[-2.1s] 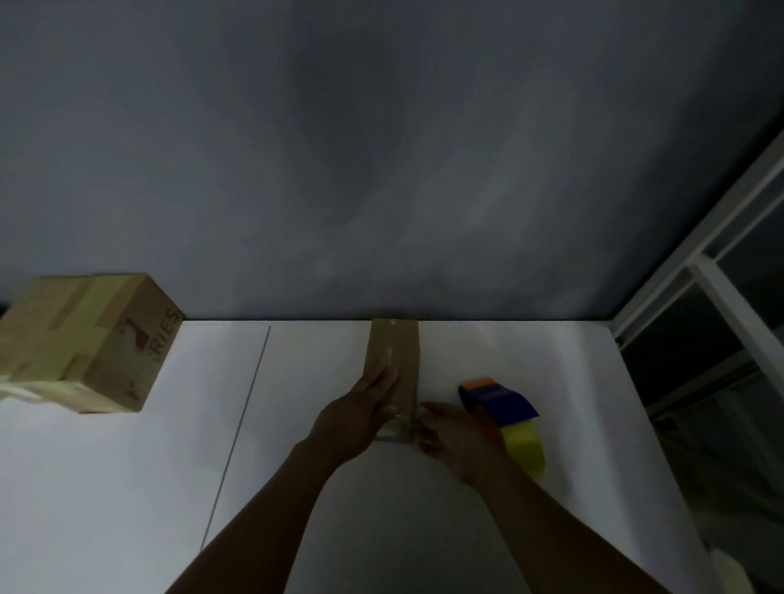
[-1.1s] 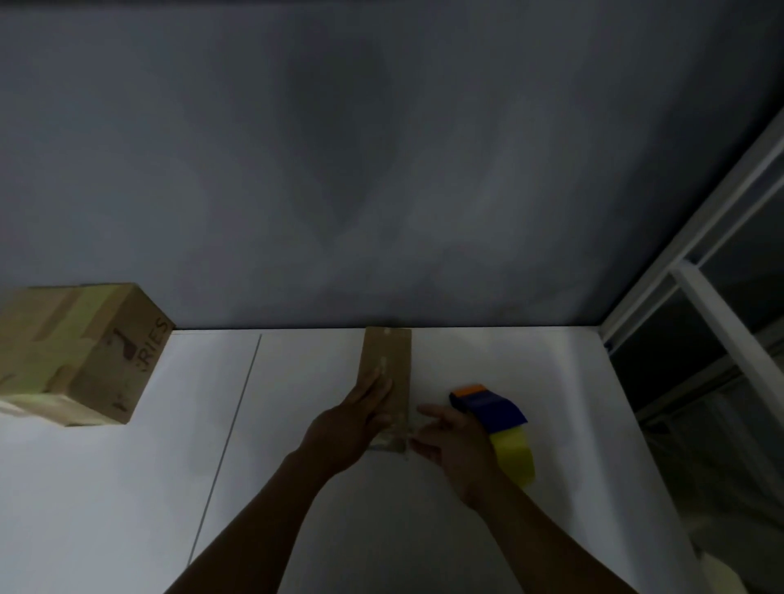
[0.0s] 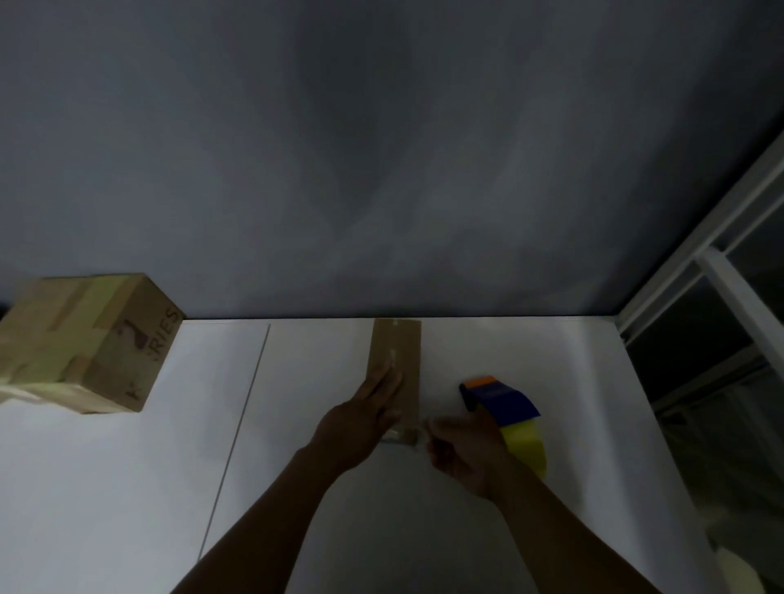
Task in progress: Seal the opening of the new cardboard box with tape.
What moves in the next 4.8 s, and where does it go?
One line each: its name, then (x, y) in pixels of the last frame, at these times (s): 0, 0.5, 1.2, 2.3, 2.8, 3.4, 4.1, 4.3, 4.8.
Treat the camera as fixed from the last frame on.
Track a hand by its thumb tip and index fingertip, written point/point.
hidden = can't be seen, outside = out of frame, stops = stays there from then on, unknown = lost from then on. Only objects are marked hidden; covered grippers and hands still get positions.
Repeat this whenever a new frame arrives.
small oblong cardboard box: (394, 378) (396, 379) (393, 383) (396, 385) (397, 383) (406, 392) (402, 401) (400, 395) (396, 404)
left hand: (405, 410)/(401, 369) (405, 413)/(401, 370) (391, 415)/(391, 382) (386, 429)/(380, 397) (378, 429)/(384, 393) (374, 417)/(383, 379) (404, 457)/(341, 388) (392, 444)/(338, 380) (409, 457)/(362, 375)
right hand: (428, 424)/(422, 430) (417, 429)/(417, 444) (421, 412)/(420, 387) (414, 416)/(415, 421) (409, 432)/(415, 405) (422, 470)/(409, 396) (419, 455)/(405, 408) (439, 408)/(431, 367) (419, 402)/(423, 368)

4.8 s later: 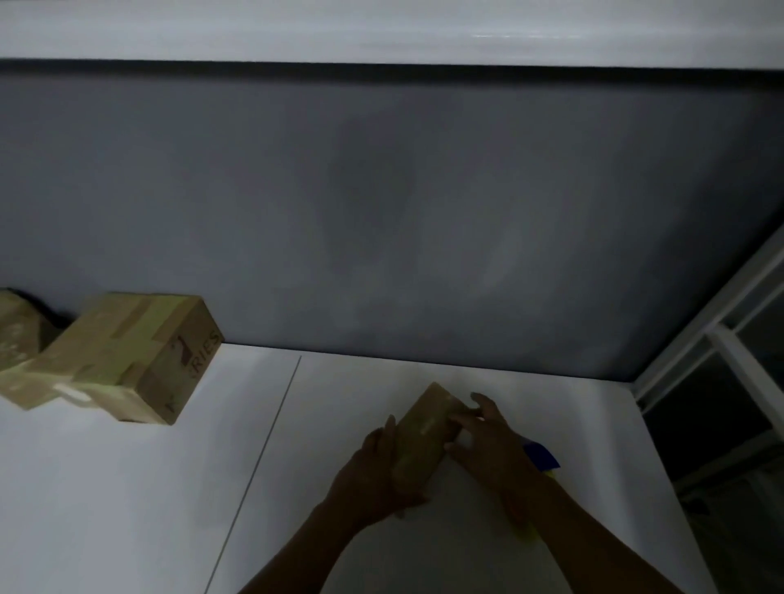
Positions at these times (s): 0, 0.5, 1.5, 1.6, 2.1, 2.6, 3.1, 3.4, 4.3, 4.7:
small oblong cardboard box: (424, 438) (416, 469) (418, 402) stops
blue and orange tape dispenser with tape roll: (539, 463) (539, 463) (502, 449) (516, 470) (529, 472) (500, 416) (487, 410) (483, 410) (517, 419) (513, 417)
left hand: (430, 495)/(390, 410) (376, 462)/(405, 408) (411, 437)/(419, 405) (413, 440)/(423, 409) (435, 424)/(430, 408) (424, 352)/(440, 371) (414, 369)/(412, 365) (409, 370)/(405, 367) (403, 423)/(394, 417) (405, 432)/(404, 436)
right hand: (443, 441)/(447, 410) (451, 449)/(452, 415) (496, 438)/(502, 414) (500, 462)/(528, 424) (513, 478)/(515, 440) (499, 450)/(512, 372) (486, 446)/(494, 386) (482, 445)/(493, 391) (531, 450)/(520, 404) (513, 449)/(517, 405)

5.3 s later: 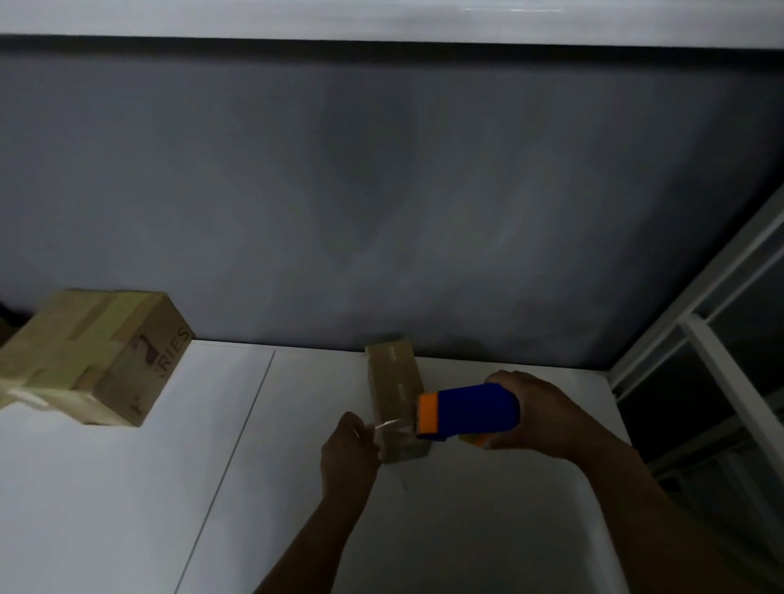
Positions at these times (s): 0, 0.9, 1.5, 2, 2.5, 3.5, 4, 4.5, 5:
small oblong cardboard box: (397, 398) (397, 398) (397, 398) (397, 398) (394, 388) (408, 386) (411, 391) (417, 391) (412, 385)
blue and orange tape dispenser with tape roll: (470, 413) (467, 425) (465, 438) (461, 439) (441, 447) (456, 446) (490, 446) (479, 457) (467, 456)
left hand: (371, 431)/(369, 434) (368, 435)/(366, 448) (372, 439)/(378, 431) (366, 439)/(362, 425) (363, 419)/(373, 401) (394, 405)/(395, 377) (397, 406)/(399, 377) (417, 406)/(419, 383) (427, 417)/(409, 375)
right hand: (481, 450)/(480, 397) (471, 458)/(471, 406) (466, 466)/(470, 413) (462, 464)/(468, 412) (438, 471)/(438, 399) (459, 477)/(447, 417) (494, 476)/(480, 418) (485, 491)/(471, 431) (474, 489)/(458, 431)

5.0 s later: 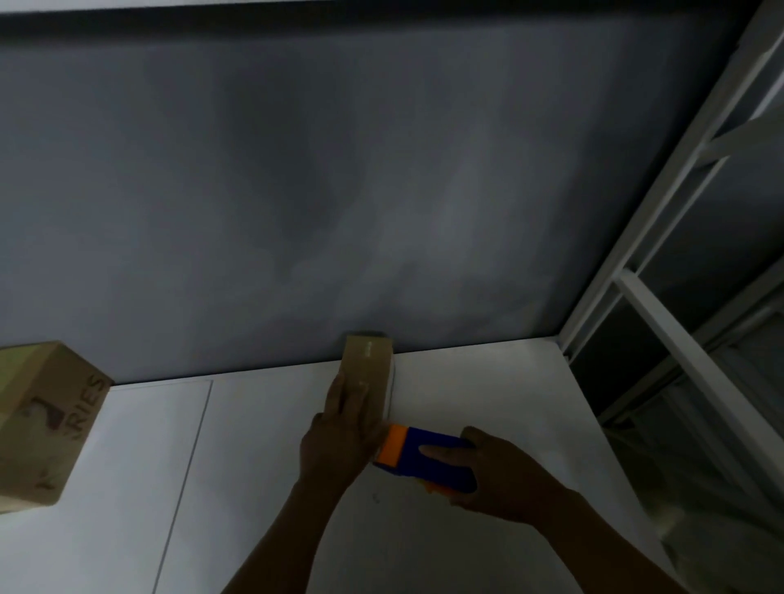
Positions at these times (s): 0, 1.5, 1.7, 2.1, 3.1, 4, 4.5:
small oblong cardboard box: (365, 392) (335, 402) (336, 401) (335, 401) (328, 418) (337, 435) (336, 440)
blue and orange tape dispenser with tape roll: (431, 458) (399, 472) (383, 474) (365, 464) (490, 452) (455, 470) (455, 469)
left hand: (385, 423)/(361, 382) (345, 444)/(332, 410) (331, 464)/(341, 430) (328, 473)/(338, 429) (337, 457)/(325, 407) (345, 461)/(331, 417) (340, 467)/(327, 425)
right hand: (443, 492)/(418, 433) (410, 496)/(393, 442) (396, 488)/(380, 438) (377, 475)/(358, 430) (435, 456)/(440, 430) (460, 445)/(467, 437) (384, 463)/(378, 473)

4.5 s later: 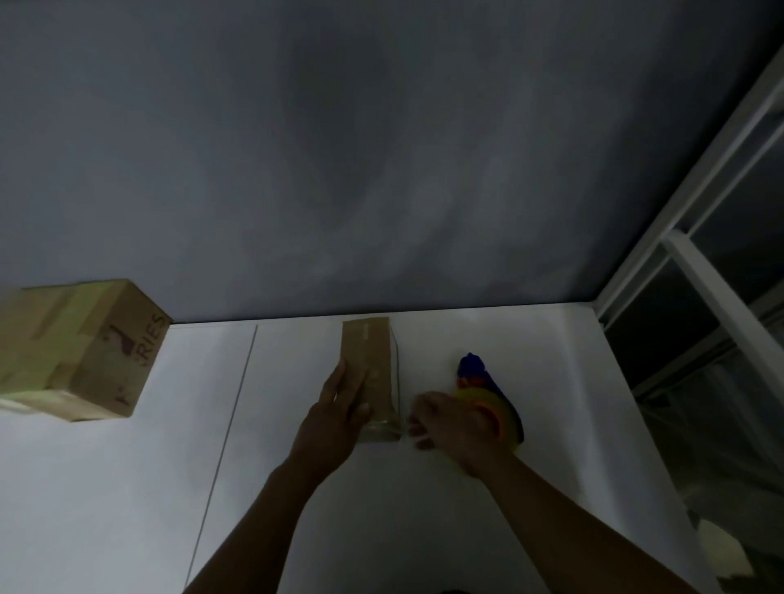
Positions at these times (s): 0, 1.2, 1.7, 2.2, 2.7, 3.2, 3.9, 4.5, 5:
left hand: (372, 400)/(361, 365) (374, 405)/(366, 366) (376, 412)/(361, 362) (369, 421)/(345, 385) (371, 424)/(359, 392) (367, 424)/(366, 400) (360, 432)/(367, 399) (358, 426)/(363, 380) (355, 370)/(323, 343)
right hand: (413, 402)/(407, 411) (400, 413)/(395, 424) (413, 416)/(408, 422) (395, 415)/(404, 385) (402, 405)/(404, 369) (410, 424)/(407, 378) (400, 405)/(387, 374) (414, 409)/(399, 357) (386, 421)/(399, 369)

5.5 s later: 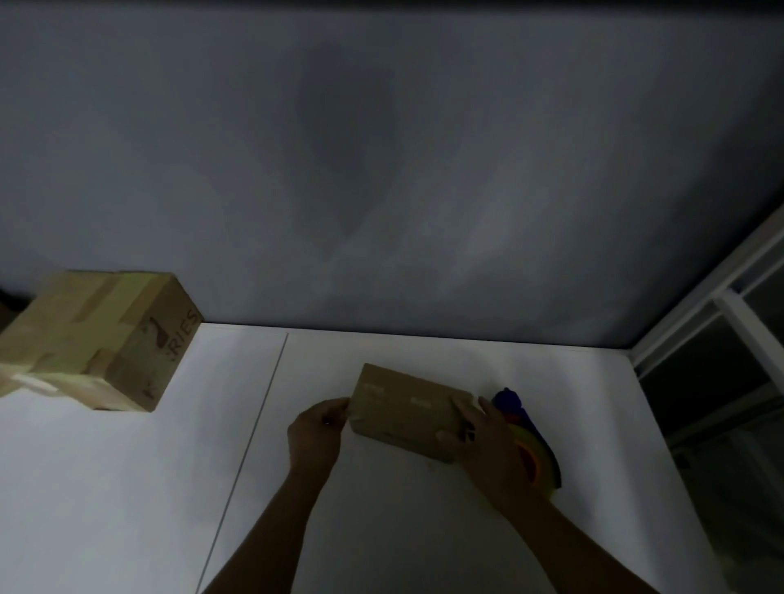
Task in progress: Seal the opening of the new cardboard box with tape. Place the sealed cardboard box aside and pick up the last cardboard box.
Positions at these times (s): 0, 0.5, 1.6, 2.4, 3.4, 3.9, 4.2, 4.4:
small oblong cardboard box: (410, 413) (407, 412) (407, 411) (357, 434) outside outside outside outside
left hand: (339, 413)/(352, 399) (350, 428)/(353, 423) (357, 402)/(364, 413) (336, 440)/(315, 410) outside outside outside outside
right hand: (435, 428)/(455, 390) (444, 431)/(453, 392) (444, 427)/(466, 385) (406, 422)/(411, 407) outside outside outside outside

